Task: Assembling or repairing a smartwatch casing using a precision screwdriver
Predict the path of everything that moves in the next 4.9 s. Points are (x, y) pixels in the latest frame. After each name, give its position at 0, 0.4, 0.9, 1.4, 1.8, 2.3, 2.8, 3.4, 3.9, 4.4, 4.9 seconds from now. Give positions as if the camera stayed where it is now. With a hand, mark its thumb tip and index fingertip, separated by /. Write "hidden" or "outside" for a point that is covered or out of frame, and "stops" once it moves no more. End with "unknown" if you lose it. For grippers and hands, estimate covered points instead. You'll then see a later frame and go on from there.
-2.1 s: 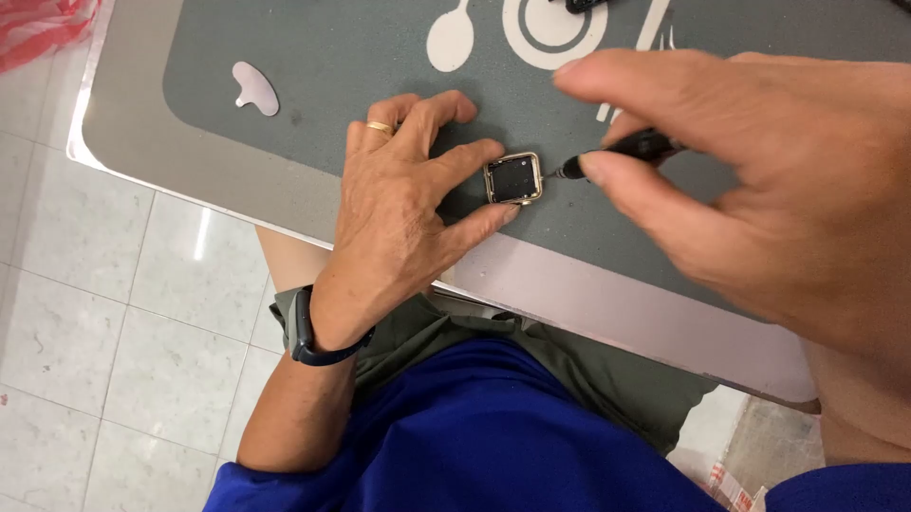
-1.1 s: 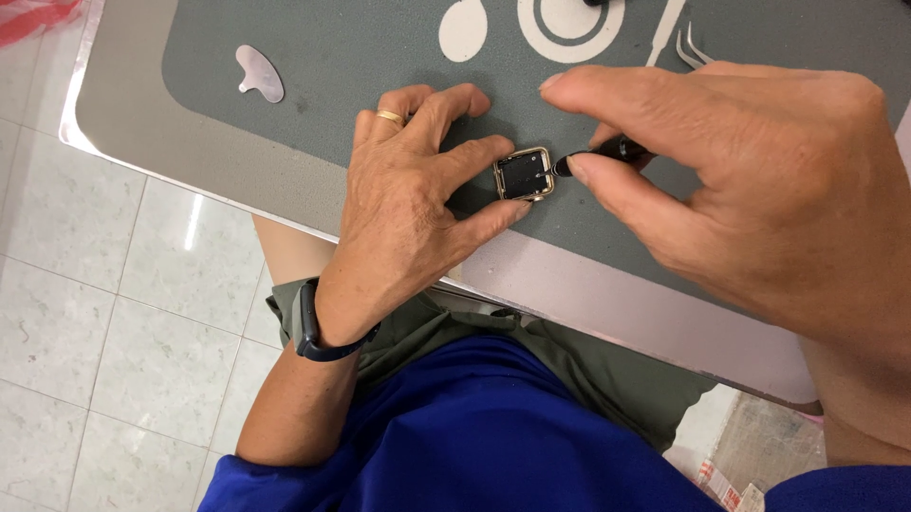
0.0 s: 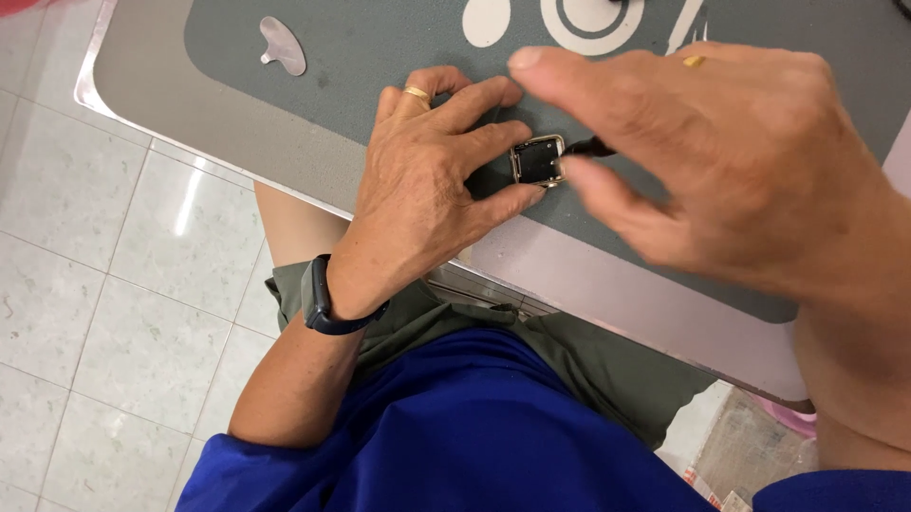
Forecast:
black precision screwdriver: (601, 146) (587, 149) (620, 133) (611, 143) (605, 141) (615, 140) (618, 140) (615, 141) (608, 146) (629, 135) (632, 130)
right hand: (579, 134)/(542, 69) (594, 124)/(542, 98) (570, 95)/(562, 67) (581, 104)/(556, 94) (593, 120)/(539, 75) (574, 109)/(560, 81) (590, 111)/(560, 97) (588, 115)/(559, 99) (612, 137)/(549, 95) (609, 132)/(579, 62) (590, 111)/(580, 69)

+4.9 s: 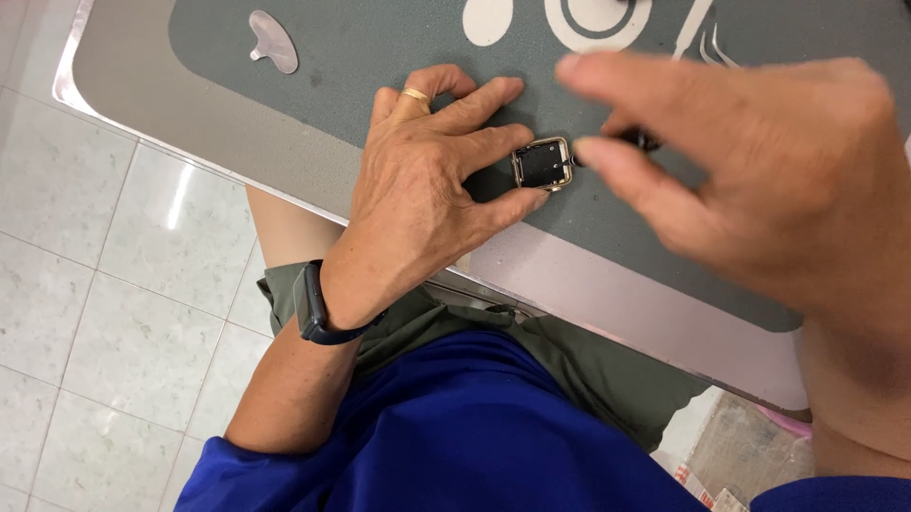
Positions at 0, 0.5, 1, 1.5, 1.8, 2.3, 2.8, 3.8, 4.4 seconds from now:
black precision screwdriver: (633, 139) (584, 157) (580, 167) (633, 142) (633, 145) (604, 158) (582, 163) (622, 151) (618, 145)
right hand: (590, 118)/(580, 76) (587, 134)/(557, 125) (586, 159)/(529, 128) (572, 117)/(578, 74) (579, 117)/(580, 80) (578, 127)/(562, 107) (592, 152)/(542, 104) (574, 126)/(572, 102) (585, 119)/(574, 88)

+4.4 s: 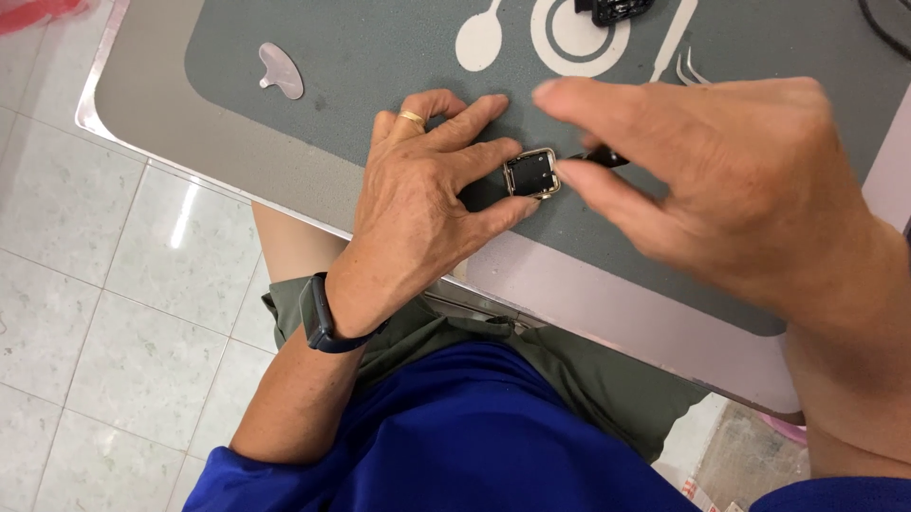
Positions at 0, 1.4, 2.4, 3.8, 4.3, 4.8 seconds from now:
black precision screwdriver: (602, 156) hidden hidden hidden (566, 180) (600, 159)
right hand: (572, 133)/(559, 106) (567, 133)/(534, 147) (570, 133)/(531, 107) (565, 135)/(545, 131) (587, 154)/(532, 137) (591, 142)/(543, 94)

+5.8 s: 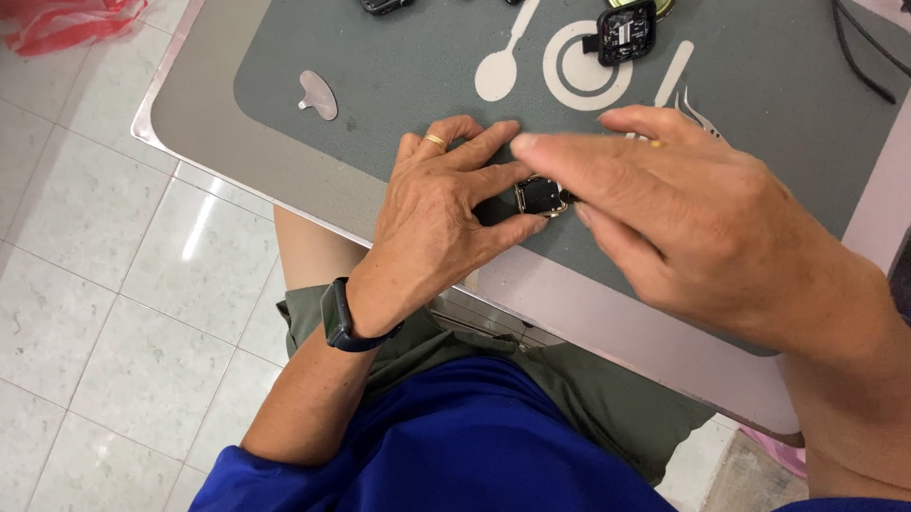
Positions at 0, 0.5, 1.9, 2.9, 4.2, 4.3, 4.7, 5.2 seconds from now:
black precision screwdriver: (572, 198) (601, 182) (594, 186) (574, 197) (610, 185) (577, 198) stops
right hand: (587, 181)/(536, 149) (589, 163)/(553, 127) (569, 163)/(545, 120) (579, 177)/(537, 163) (576, 156)/(563, 146) (589, 176)/(527, 148) (570, 170)/(550, 164) (590, 171)/(544, 157)

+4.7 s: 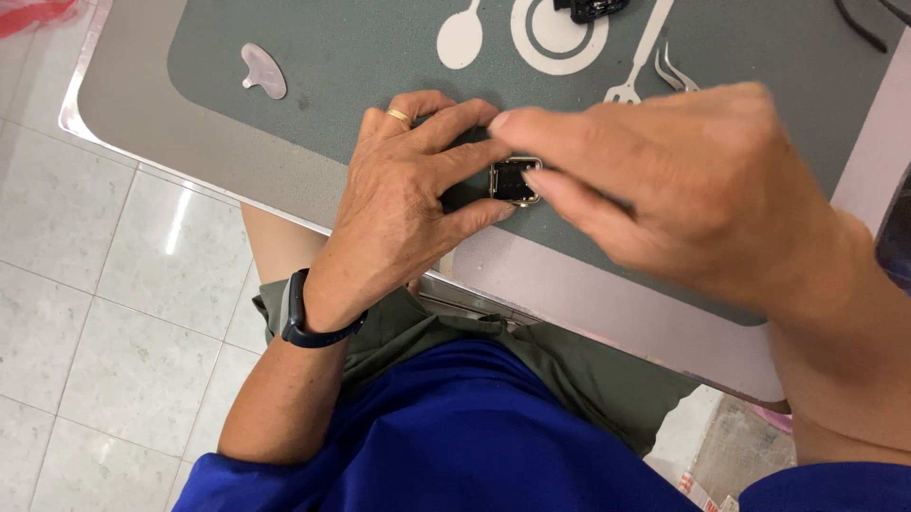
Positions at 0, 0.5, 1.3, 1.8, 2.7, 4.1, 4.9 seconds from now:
black precision screwdriver: (550, 173) (549, 173) (575, 168) (617, 136) (733, 48) outside outside
left hand: (515, 198)/(516, 150) (516, 202)/(507, 154) (515, 203)/(509, 157) (514, 203)/(514, 151) (519, 202)/(502, 157) (523, 201)/(503, 155) (514, 186)/(481, 113)
right hand: (542, 142)/(518, 136) (564, 142)/(512, 129) (543, 142)/(527, 125) (530, 159)/(522, 117) (649, 47)/(687, 6) outside outside

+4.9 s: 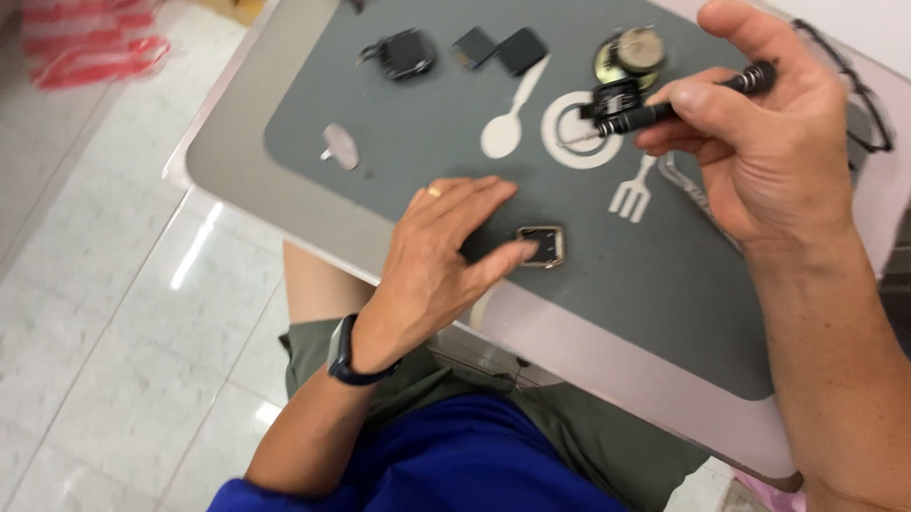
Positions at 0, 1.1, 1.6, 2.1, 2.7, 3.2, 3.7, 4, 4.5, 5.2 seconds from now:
black precision screwdriver: (669, 108) (609, 148) (621, 165) (632, 156) (616, 152) (567, 166) (564, 159) (560, 160) (592, 148) (639, 215)
tiny screw: hidden hidden hidden hidden (493, 160) (493, 160) (493, 160) (492, 161) (496, 162) (534, 237)
left hand: (535, 250)/(511, 188) (490, 207)/(497, 190) (490, 196)/(494, 183) (485, 161)/(434, 202) (441, 143)/(386, 179) (451, 172)/(446, 191) (452, 173)/(445, 195) (452, 173)/(446, 194) (487, 209)/(475, 194) (540, 258)/(531, 216)
right hand: (677, 94)/(701, 25) (607, 128)/(635, 63) (618, 143)/(671, 79) (625, 133)/(675, 88) (609, 128)/(630, 80) (560, 155)/(576, 111) (561, 145)/(571, 109) (553, 149)/(567, 107) (582, 126)/(602, 88) (643, 192)/(656, 159)

